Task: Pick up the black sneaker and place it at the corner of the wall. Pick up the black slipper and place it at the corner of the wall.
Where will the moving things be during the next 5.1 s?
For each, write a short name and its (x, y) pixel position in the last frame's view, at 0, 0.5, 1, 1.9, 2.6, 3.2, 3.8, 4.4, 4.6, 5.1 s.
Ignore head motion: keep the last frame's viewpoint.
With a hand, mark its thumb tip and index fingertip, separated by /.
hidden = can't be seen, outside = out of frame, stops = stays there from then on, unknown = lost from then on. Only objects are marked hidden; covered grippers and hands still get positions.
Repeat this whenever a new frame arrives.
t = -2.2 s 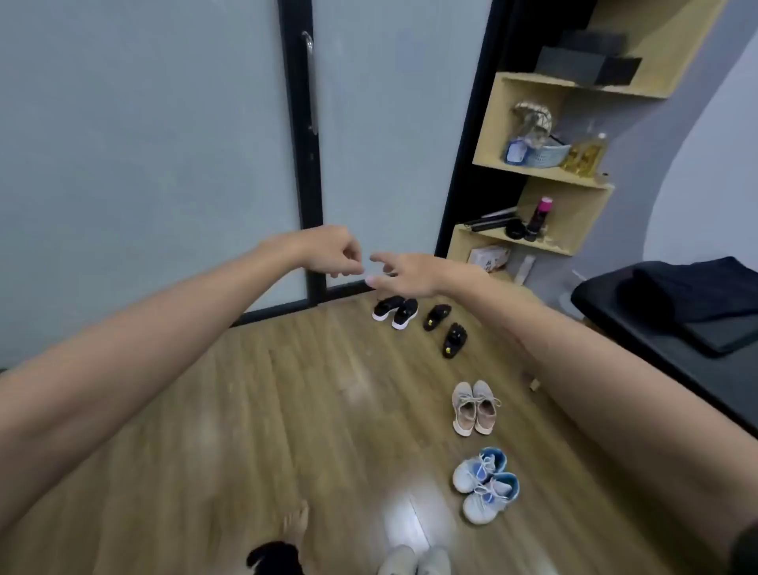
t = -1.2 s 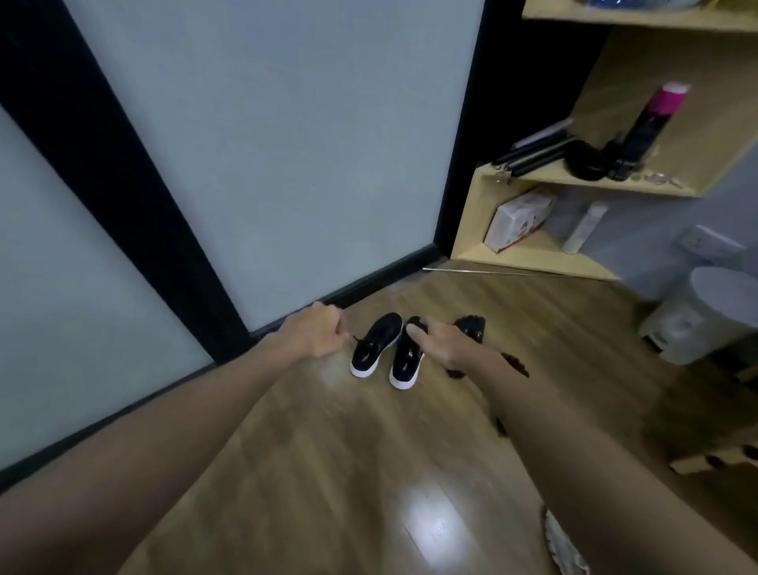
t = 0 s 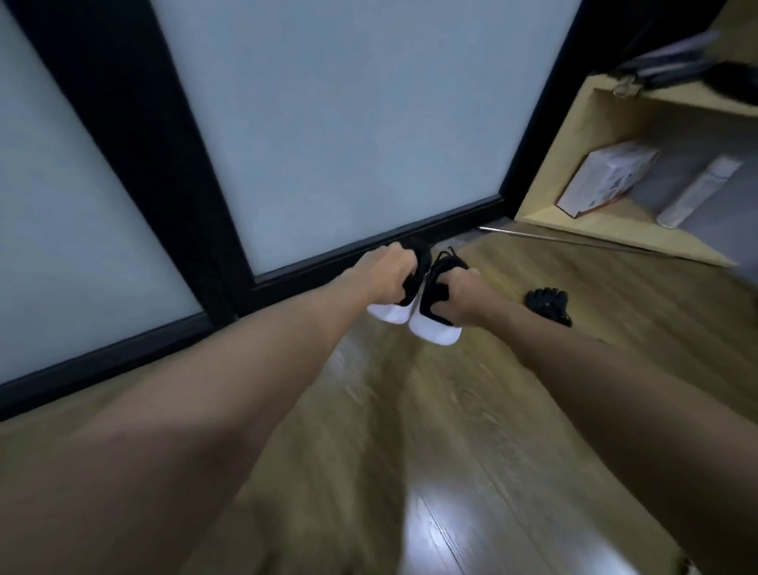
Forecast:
black sneaker with white sole: (403, 288) outside hidden hidden outside hidden hidden hidden hidden hidden
black sneaker with white sole: (439, 300) outside hidden hidden outside outside stops

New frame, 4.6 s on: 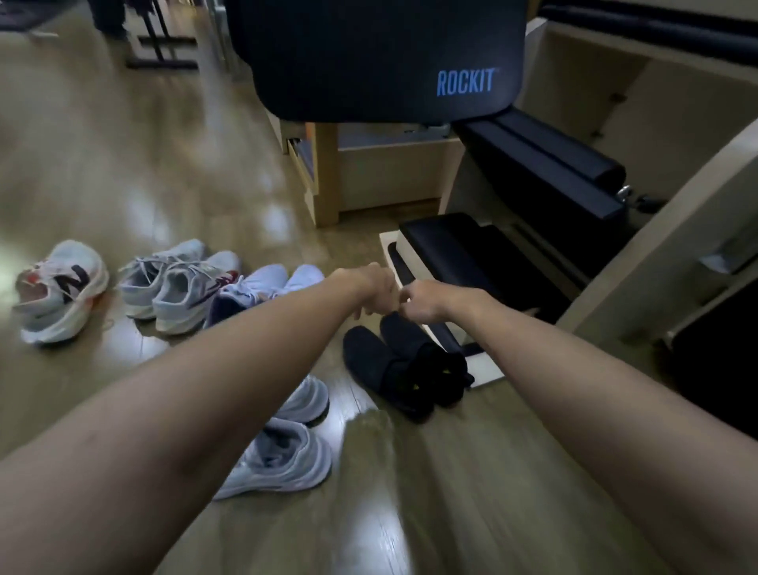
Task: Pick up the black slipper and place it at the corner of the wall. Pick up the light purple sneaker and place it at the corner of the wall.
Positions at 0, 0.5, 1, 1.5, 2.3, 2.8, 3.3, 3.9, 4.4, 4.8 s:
black slipper with yellow insole: (385, 372) (374, 359) (384, 367) (593, 409) hidden hidden hidden outside stops
black slipper with yellow insole: (424, 357) (412, 345) (424, 360) (647, 436) hidden hidden hidden hidden hidden hidden
left hand: (379, 301)/(376, 305) (414, 396)/(410, 385) (417, 402)/(414, 398) (641, 428)/(612, 397) outside outside outside outside (625, 373)/(621, 376) (441, 331)/(436, 326)
right hand: (403, 308)/(403, 305) (430, 376)/(427, 365) (453, 387)/(448, 377) (642, 423)/(644, 421) outside outside outside outside (735, 378)/(711, 374) (481, 325)/(496, 345)

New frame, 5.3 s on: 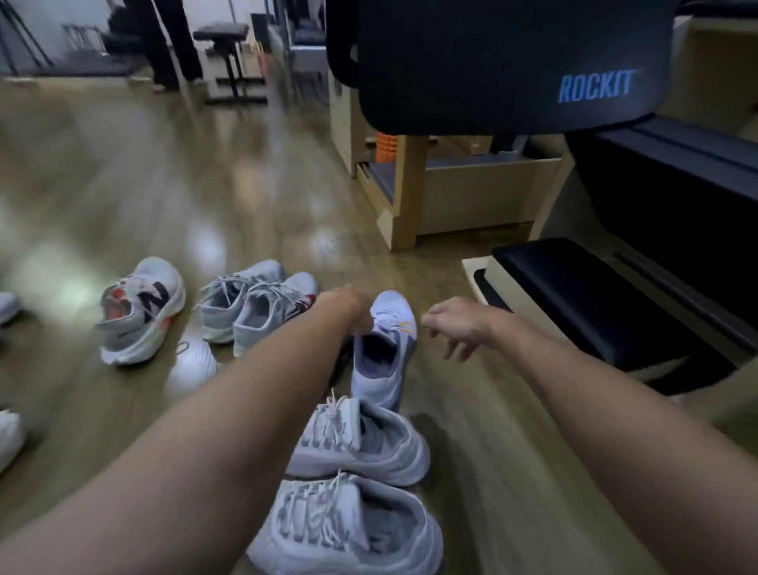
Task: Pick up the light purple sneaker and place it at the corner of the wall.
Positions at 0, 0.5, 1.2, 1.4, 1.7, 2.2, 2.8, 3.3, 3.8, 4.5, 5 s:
light purple sneaker: (342, 359) (327, 335) (440, 350) (528, 385) (715, 452) outside hidden hidden hidden hidden hidden
light purple sneaker: (384, 350) (386, 339) (494, 362) (584, 405) outside hidden hidden hidden hidden hidden hidden
left hand: (366, 325)/(350, 320) (319, 363)/(315, 349) (470, 357)/(475, 322) (562, 390)/(569, 369) outside/(752, 446) unknown
right hand: (423, 320)/(422, 330) (371, 385)/(373, 386) (469, 344)/(480, 352) (563, 388)/(574, 384) outside unknown

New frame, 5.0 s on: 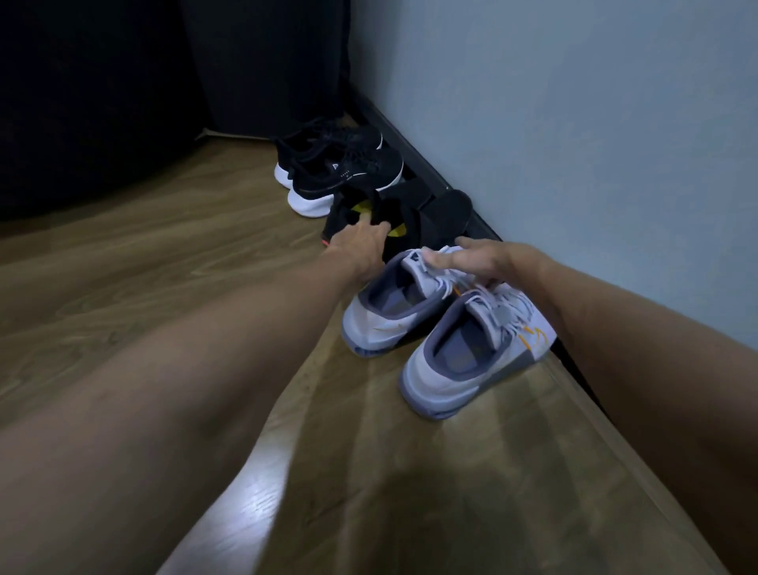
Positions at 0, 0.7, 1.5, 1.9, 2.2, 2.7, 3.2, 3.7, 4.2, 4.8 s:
black slipper with yellow insole: (420, 225) (420, 225) (420, 225) (420, 225) (420, 225) (420, 225) (405, 226) (403, 240) (372, 242) (372, 242)
light purple sneaker: (409, 296) (407, 280) (411, 269) (414, 280) (416, 278) (406, 281) (419, 289) (439, 282) (419, 275) (419, 275)
light purple sneaker: (476, 350) (476, 350) (481, 346) (460, 355) (443, 362) stops
left hand: (382, 262)/(382, 230) (356, 246)/(352, 227) (360, 269)/(365, 243) (354, 269)/(368, 258) (356, 268)/(364, 269) (323, 236)/(311, 246) (348, 247)/(345, 224) (359, 252)/(370, 236) (333, 146)/(316, 117) unknown
right hand: (418, 254)/(450, 253) (412, 242)/(432, 266) (496, 294)/(546, 284) (479, 304)/(541, 294) (455, 306)/(515, 307) (422, 241)/(459, 231) (407, 255)/(392, 250) (424, 263)/(416, 247) (333, 98)/(353, 120) unknown

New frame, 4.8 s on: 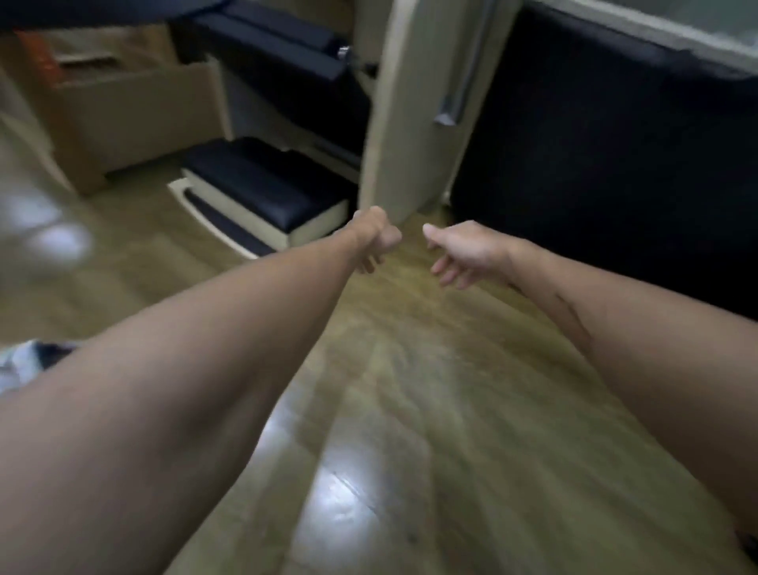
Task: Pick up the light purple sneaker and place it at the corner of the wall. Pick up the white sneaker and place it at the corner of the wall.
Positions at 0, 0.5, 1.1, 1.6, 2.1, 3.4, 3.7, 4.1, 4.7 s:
white sneaker: hidden (73, 446) (59, 448) (66, 433) (289, 371) (465, 351) (503, 362) (486, 354) (644, 350)
white sneaker: hidden (10, 390) (17, 388) (97, 355) (352, 340) (471, 428) (476, 430) (463, 408) (656, 410)
left hand: (394, 240)/(383, 252) (33, 359)/(26, 348) (61, 399)/(43, 399) (76, 379)/(56, 359) (307, 334)/(319, 313) (437, 366)/(426, 364) (448, 350)/(444, 319) (434, 365)/(440, 341) (612, 373)/(610, 351)
right hand: (424, 223)/(426, 249) (58, 308)/(108, 326) (61, 371)/(66, 348) (109, 374)/(144, 341) (340, 387)/(356, 356) (466, 382)/(482, 349) (481, 447)/(498, 407) (473, 439)/(486, 375) (683, 430)/(680, 374)

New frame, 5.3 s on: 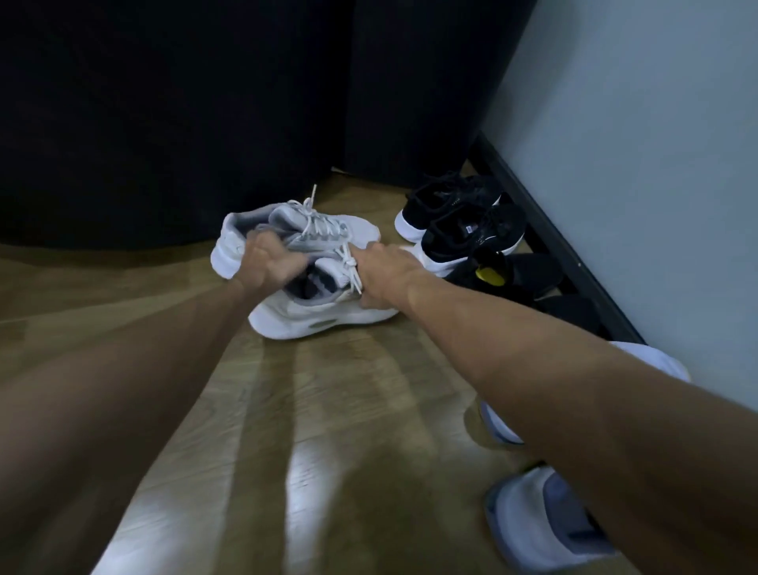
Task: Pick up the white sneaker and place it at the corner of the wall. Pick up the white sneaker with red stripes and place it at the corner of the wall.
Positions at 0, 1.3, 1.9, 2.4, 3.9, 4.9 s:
white sneaker: (296, 237) (238, 246) (238, 246) hidden hidden hidden
white sneaker: (334, 294) (324, 268) hidden hidden hidden hidden
left hand: (306, 261)/(292, 249) (165, 292)/(155, 259) unknown
right hand: (362, 292)/(349, 249) (320, 264)/(316, 212) unknown

